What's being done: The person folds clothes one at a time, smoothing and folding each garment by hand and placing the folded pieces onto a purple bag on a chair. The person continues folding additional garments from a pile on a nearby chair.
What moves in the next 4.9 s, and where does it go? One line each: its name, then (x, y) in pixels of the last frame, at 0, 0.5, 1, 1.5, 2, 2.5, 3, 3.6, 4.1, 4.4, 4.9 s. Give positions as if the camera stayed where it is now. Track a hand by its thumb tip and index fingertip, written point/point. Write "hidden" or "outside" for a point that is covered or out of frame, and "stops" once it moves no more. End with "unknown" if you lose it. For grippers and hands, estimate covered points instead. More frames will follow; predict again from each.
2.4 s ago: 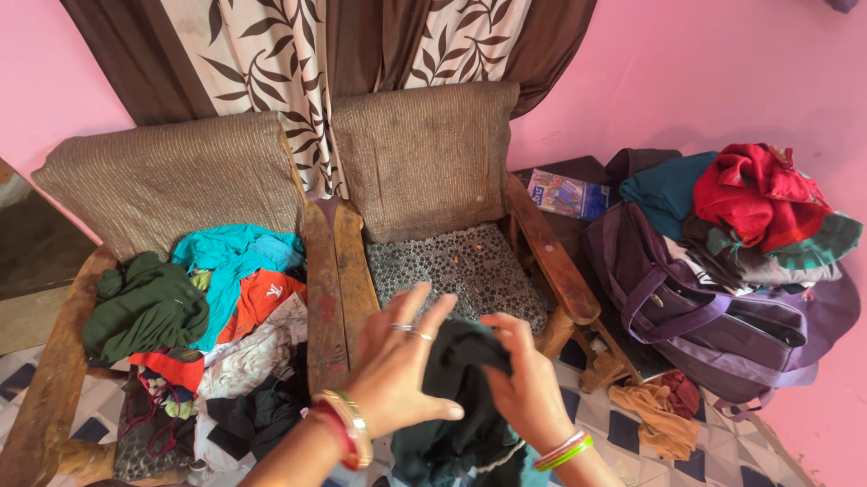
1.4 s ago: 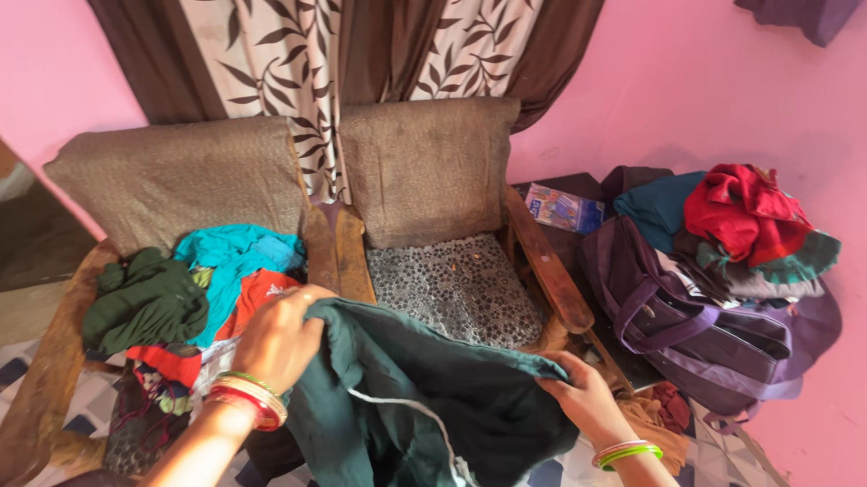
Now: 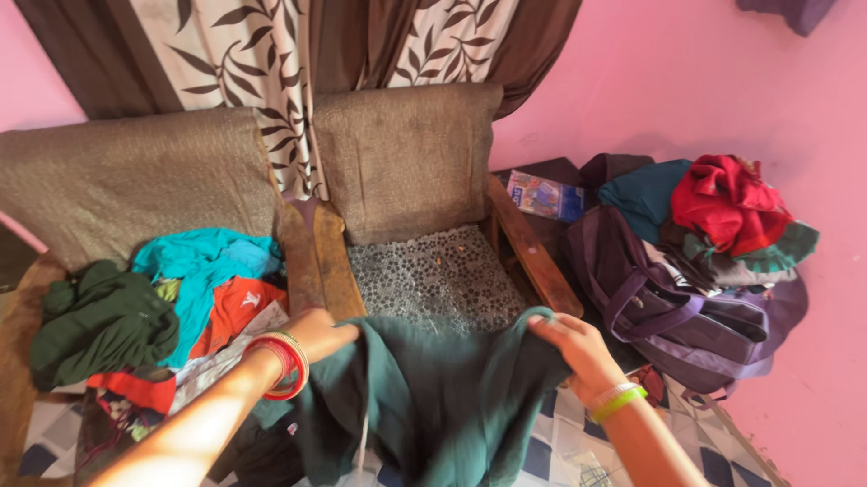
dark teal drawstring garment: (440, 399) (452, 394) (458, 388) (440, 375) (445, 380) (442, 396) (466, 369) (465, 362) (539, 281) (517, 327) (573, 310)
left hand: (360, 340)/(340, 347) (457, 330)/(465, 356) (396, 349)/(377, 347) (380, 304)/(368, 322) (456, 370)/(447, 376) (422, 349)/(442, 319) (421, 307)/(453, 292) (470, 294)/(497, 273) (509, 361)/(488, 306) (480, 325)/(477, 321) (500, 382)/(496, 337)
right hand: (534, 333)/(532, 330) (457, 386)/(482, 380) (575, 335)/(591, 327) (552, 316)/(552, 323) (420, 426)/(431, 402) (471, 371)/(486, 341) (516, 306)/(537, 298) (474, 325)/(476, 299) (581, 277)/(574, 263) (532, 351)/(634, 321) (650, 313)/(645, 249)

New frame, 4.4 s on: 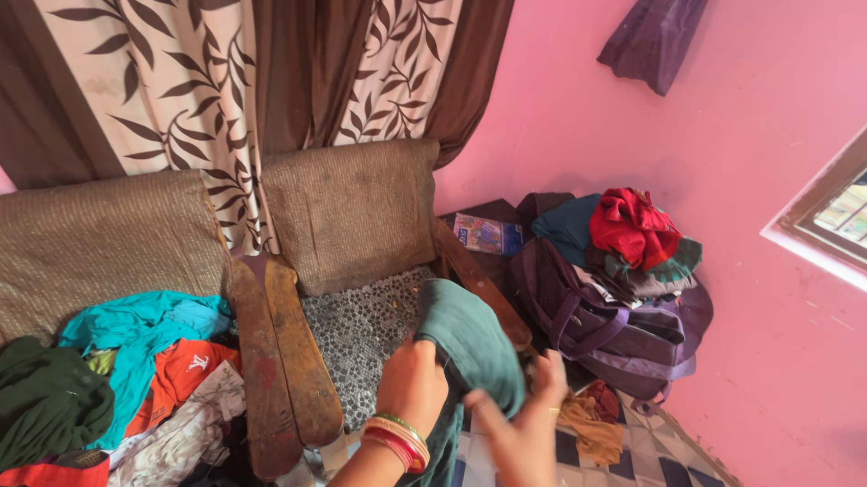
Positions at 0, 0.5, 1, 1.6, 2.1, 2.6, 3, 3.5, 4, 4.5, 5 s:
dark teal drawstring garment: (467, 358) (512, 335) (513, 365) (492, 354) (452, 369) (433, 373) (457, 399) (457, 335) (480, 369) (569, 293) (648, 187)
left hand: (432, 362)/(430, 358) (457, 415)/(450, 372) (467, 339)/(464, 334) (461, 377)/(448, 359) (462, 342)/(430, 347) (401, 335)/(409, 376) (448, 375)/(446, 380) (457, 362)/(454, 348) (464, 361)/(453, 359) (557, 288)/(557, 303) (628, 201)/(619, 185)
right hand: (481, 378)/(563, 339) (570, 329)/(556, 274) (561, 397)/(581, 356) (539, 334)/(535, 294) (470, 392)/(510, 322) (472, 343)/(476, 313) outside/(466, 468) (465, 374)/(478, 325) (488, 352)/(512, 297) (578, 344)/(584, 307) (628, 249)/(636, 204)

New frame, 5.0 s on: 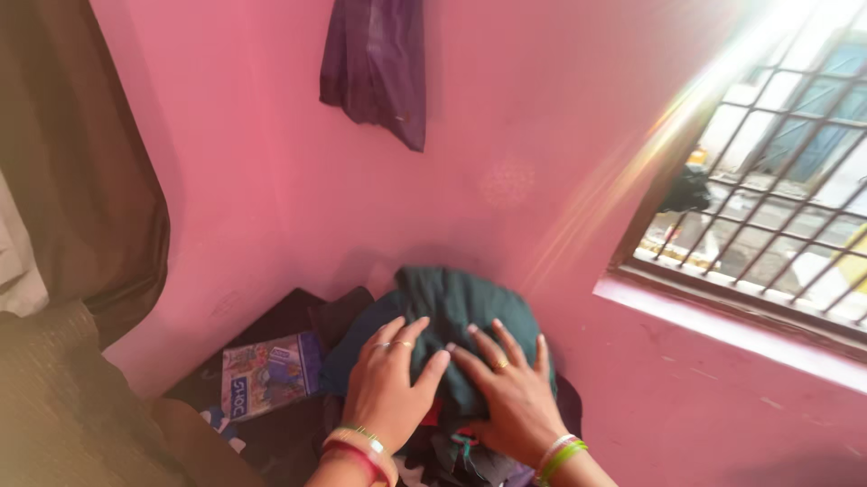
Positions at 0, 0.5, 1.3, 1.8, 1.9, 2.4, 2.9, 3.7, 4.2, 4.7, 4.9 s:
dark teal drawstring garment: (461, 325) (463, 344) hidden hidden hidden hidden (503, 362) stops
left hand: (440, 356)/(420, 322) (445, 393)/(436, 361) outside unknown
right hand: (468, 429)/(454, 346) (436, 455)/(440, 374) outside unknown

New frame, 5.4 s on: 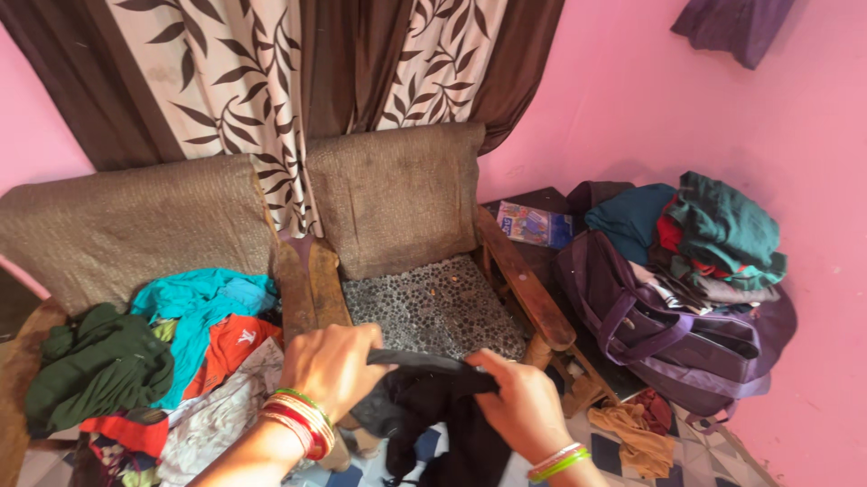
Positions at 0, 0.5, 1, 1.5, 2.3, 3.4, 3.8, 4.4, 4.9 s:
black blouse with ties: (433, 406) (407, 393) (432, 414) (442, 438) (461, 425) (418, 441) (388, 426) (349, 378) (335, 394)
left hand: (390, 365)/(372, 353) (336, 325)/(325, 320) (393, 349)/(393, 336) (445, 395)/(450, 370) (419, 377)/(413, 354) (431, 377)/(419, 357) (419, 358)/(410, 347) (319, 277)/(306, 287) (247, 283)/(210, 285)
right hand: (476, 395)/(466, 359) (525, 369)/(531, 352) (475, 400)/(490, 385) (460, 395)/(464, 385) (541, 389)/(544, 382) (434, 402)/(443, 384) (448, 401)/(466, 394) (466, 409)/(460, 358) (471, 439)/(488, 416)

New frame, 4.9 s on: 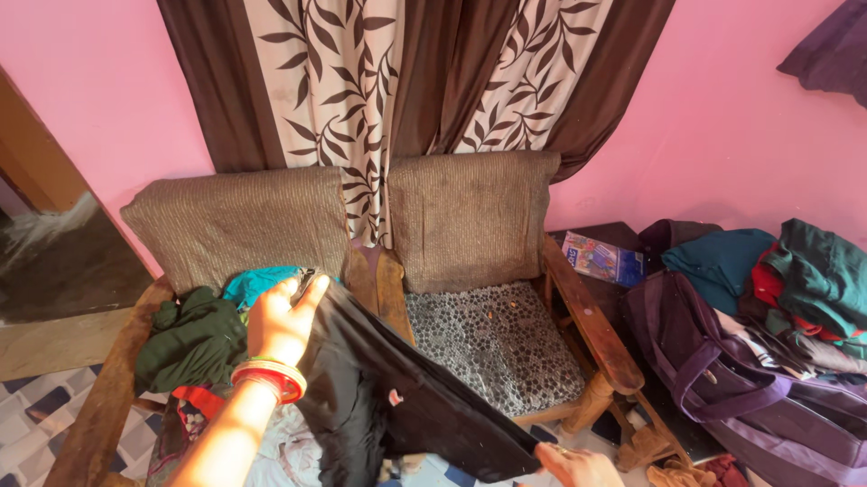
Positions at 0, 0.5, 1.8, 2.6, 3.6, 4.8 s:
black blouse with ties: (393, 392) (462, 400) (486, 408) (491, 407) (489, 392) (559, 374)
left hand: (327, 278)/(294, 277) (419, 363)/(380, 306) (470, 386)/(441, 320) (476, 374)/(473, 361) (475, 392)/(460, 378) (555, 366)/(559, 360)
right hand: (521, 459)/(540, 439) (498, 339)/(496, 326) (514, 437)/(517, 420) (509, 440)/(508, 422) (475, 462)/(484, 419) (547, 404)/(594, 349)

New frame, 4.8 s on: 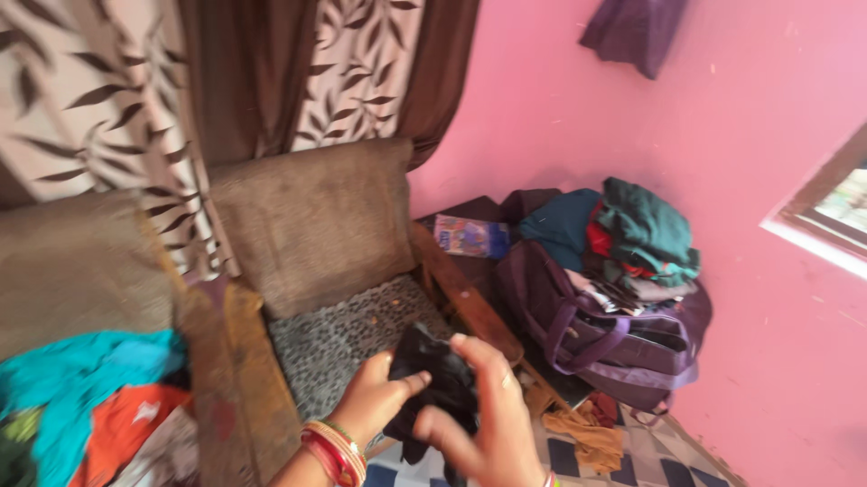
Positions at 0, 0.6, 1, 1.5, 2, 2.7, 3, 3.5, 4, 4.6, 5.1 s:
black blouse with ties: (433, 386) (612, 251) (586, 233) (602, 273) stops
black garment with elastic waistband: hidden hidden hidden hidden outside outside outside outside outside (380, 422) (426, 363)
left hand: (432, 372)/(437, 361) (549, 288)/(549, 283) (556, 297)/(549, 288) (548, 285)/(549, 284) (416, 479)/(415, 465) outside outside outside outside (380, 429)/(359, 392) (421, 332)/(394, 292)
right hand: (427, 423)/(462, 350) (616, 262)/(650, 233) (599, 249)/(602, 220) (542, 304)/(550, 297) (424, 463)/(413, 434) outside outside outside outside/(352, 482) (387, 447)/(420, 375) (432, 337)/(439, 296)

